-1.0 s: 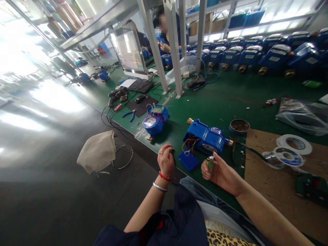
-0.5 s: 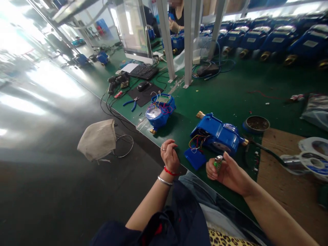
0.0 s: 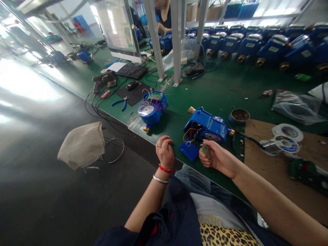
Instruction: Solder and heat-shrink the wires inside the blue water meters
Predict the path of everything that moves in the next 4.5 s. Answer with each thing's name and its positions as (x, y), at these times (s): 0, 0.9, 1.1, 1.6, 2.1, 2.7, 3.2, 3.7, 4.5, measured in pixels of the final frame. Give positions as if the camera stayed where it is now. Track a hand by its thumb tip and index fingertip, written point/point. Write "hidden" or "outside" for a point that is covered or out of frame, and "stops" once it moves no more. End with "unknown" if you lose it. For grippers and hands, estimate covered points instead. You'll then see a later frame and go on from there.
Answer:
right hand: (203, 141)/(205, 157) (199, 140)/(201, 148) (198, 140)/(200, 148) (199, 139)/(200, 148) (197, 141)/(199, 151) (197, 141)/(199, 152) (198, 140)/(199, 151) stops

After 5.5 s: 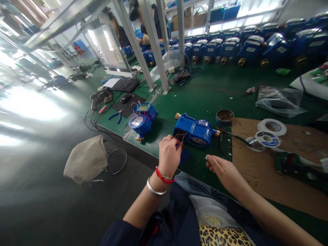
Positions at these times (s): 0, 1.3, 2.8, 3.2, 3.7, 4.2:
green lighter: (208, 159) (213, 162) (191, 154) (186, 151) (185, 149) (207, 157)
left hand: (182, 143)/(181, 146) (184, 141)/(182, 143) (172, 152)/(171, 147) (163, 155)/(166, 150) (165, 153)/(167, 148) (176, 146)/(178, 148)
right hand: (207, 157)/(208, 169) (214, 160)/(214, 172) (191, 149)/(193, 164) (184, 144)/(186, 157) (184, 142)/(185, 157) (207, 158)/(208, 161)

